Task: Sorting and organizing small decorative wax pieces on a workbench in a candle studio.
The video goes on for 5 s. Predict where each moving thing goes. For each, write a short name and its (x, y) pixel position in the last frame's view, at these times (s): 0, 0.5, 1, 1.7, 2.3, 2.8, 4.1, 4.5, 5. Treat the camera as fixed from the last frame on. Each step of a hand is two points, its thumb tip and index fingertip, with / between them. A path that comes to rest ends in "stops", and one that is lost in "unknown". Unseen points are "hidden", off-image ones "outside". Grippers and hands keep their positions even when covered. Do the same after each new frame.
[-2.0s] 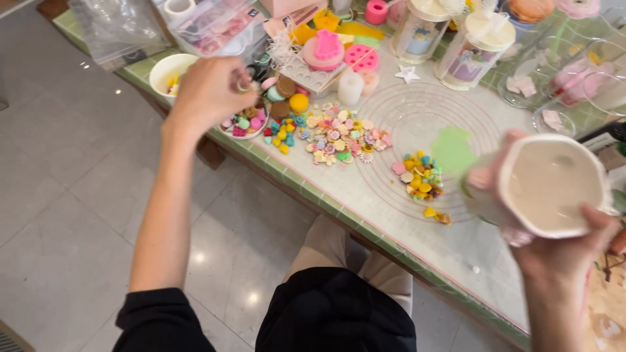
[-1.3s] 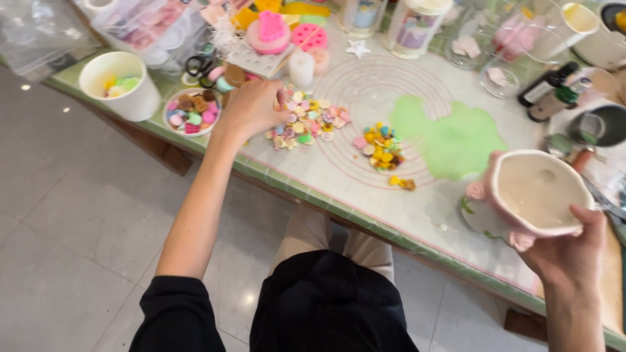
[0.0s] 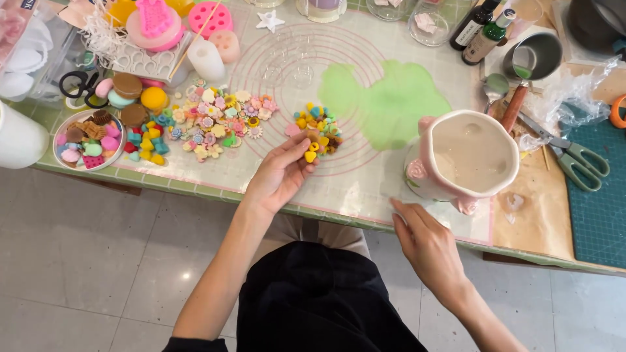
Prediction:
few small yellow wax pieces: (311, 153) (297, 156) (292, 167) (249, 164) (152, 132) (133, 113) hidden hidden hidden
small tan wax cookie: hidden (309, 143) (307, 146) (261, 141) (258, 147) (254, 157) (253, 168) (68, 128) (55, 133)
left hand: (305, 144)/(315, 137) (299, 140)/(312, 137) (296, 150)/(310, 145) (241, 150)/(262, 139) (148, 126)/(158, 93) (130, 103)/(140, 75) (263, 183)/(260, 164) (74, 133)/(63, 126) (74, 143)/(66, 141)
right hand: (395, 222)/(394, 202) (392, 207)/(397, 201) (325, 173)/(332, 167) (268, 155)/(259, 132) (270, 152)/(257, 139) (263, 163)/(252, 152) (273, 165)/(259, 168) (264, 182)/(254, 174) (337, 153)/(331, 132)

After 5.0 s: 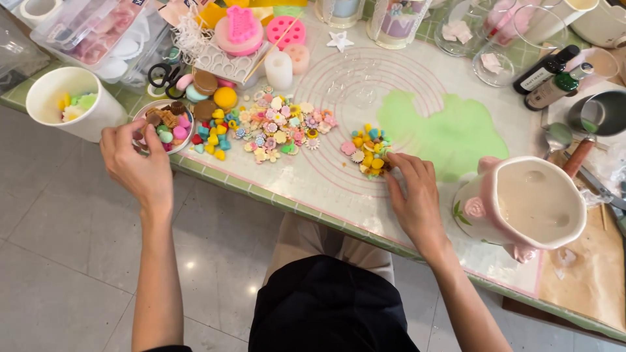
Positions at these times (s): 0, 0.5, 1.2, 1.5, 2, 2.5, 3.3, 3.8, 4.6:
handful of brown wax pieces: hidden hidden (395, 161) (393, 161) (397, 169) (387, 173) (380, 177) (387, 176) (391, 179)
left hand: (152, 129)/(147, 127) (355, 171)/(362, 151) (290, 116)/(284, 114) (347, 144)/(359, 132) (353, 154)/(362, 146) (350, 154)/(359, 146) (333, 134)/(343, 129) (329, 135)/(340, 131) (352, 181)/(348, 167)
right hand: (391, 176)/(390, 154) (381, 177)/(385, 156) (394, 169)/(395, 153) (392, 170)/(395, 156) (412, 167)/(393, 158) (404, 173)/(386, 161) (396, 176)/(377, 164) (401, 173)/(382, 164) (406, 175)/(388, 165)

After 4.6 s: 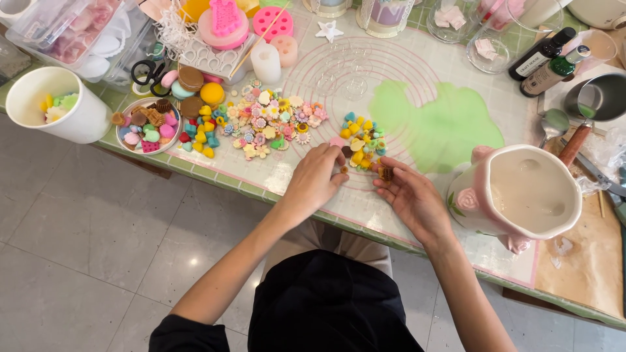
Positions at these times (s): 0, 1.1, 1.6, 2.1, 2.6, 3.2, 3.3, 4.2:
handful of brown wax pieces: (385, 173) (390, 179) (346, 142) (356, 153) (347, 96) (346, 92) (348, 91) (373, 58)
left hand: (346, 177)/(341, 162) (352, 137)/(349, 137) (341, 128)/(346, 125) (353, 125)/(368, 125) (345, 71)/(355, 74) (346, 65)/(355, 71) (348, 64)/(357, 70) (375, 31)/(382, 38)
right hand: (400, 169)/(382, 159) (405, 177)/(387, 165) (385, 169)/(382, 150) (379, 162)/(384, 128) outside outside outside outside

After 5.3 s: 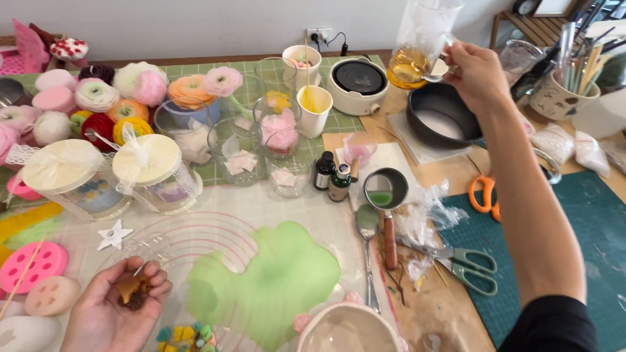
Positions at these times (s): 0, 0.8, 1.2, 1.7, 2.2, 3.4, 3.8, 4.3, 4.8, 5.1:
glass beaker of yellow wax: (421, 44) (421, 126) (406, 136) (406, 136) hidden hidden hidden hidden hidden hidden
handful of brown wax pieces: (134, 290) outside outside outside outside hidden outside stops
left hand: (118, 264)/(134, 265) (51, 337)/(75, 332) outside outside/(97, 347) outside outside outside outside outside outside
right hand: (456, 44)/(445, 54) (452, 135)/(440, 144) (445, 146)/(447, 139) outside outside outside outside outside outside outside

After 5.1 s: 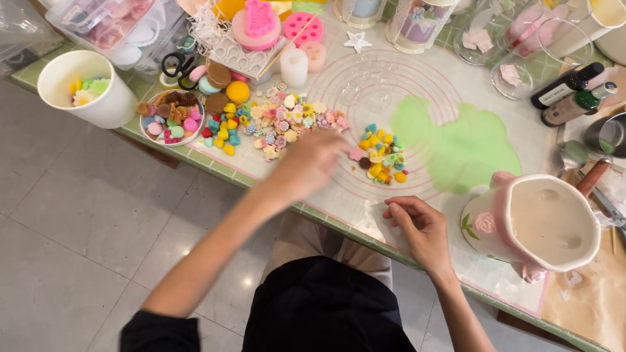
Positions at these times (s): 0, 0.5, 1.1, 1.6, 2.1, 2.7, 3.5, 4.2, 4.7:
dark brown round wax piece: (365, 163) (365, 163) (370, 160) (345, 148) (148, 106) hidden hidden hidden hidden
pink wax flower: (356, 154) (355, 135) hidden hidden hidden hidden hidden hidden hidden
small yellow wax piece: hidden hidden hidden hidden hidden hidden (349, 145) (248, 151) (246, 154)
left hand: (330, 156)/(347, 147) (348, 143)/(361, 130) (368, 167)/(376, 159) (343, 146)/(348, 132) (166, 100)/(158, 84) (295, 121)/(300, 105) (347, 151)/(351, 139) (262, 150)/(256, 135) (378, 168)/(375, 154)

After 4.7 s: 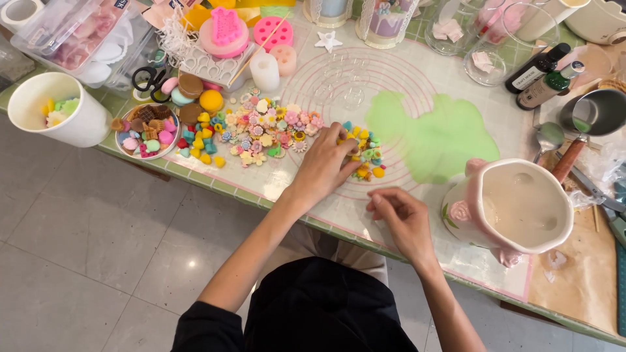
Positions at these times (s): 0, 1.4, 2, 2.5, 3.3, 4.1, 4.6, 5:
pinch of yellow wax pieces: (352, 149) (208, 145) (199, 156) stops
small bunch of yellow wax pieces: (361, 134) (358, 118) (309, 158) (216, 131) (201, 136) stops
left hand: (356, 165)/(351, 151) (220, 151)/(210, 139) (201, 162)/(189, 152) (203, 167)/(189, 152) (197, 168)/(183, 153) (231, 142)/(229, 129) (275, 131)/(277, 115) (340, 134)/(352, 116)
right hand: (375, 201)/(368, 196) (357, 125)/(358, 115) (314, 139)/(296, 136) (216, 147)/(208, 134) (249, 107)/(245, 93) (393, 156)/(392, 147) (366, 154)/(370, 137) (367, 140)/(368, 135)

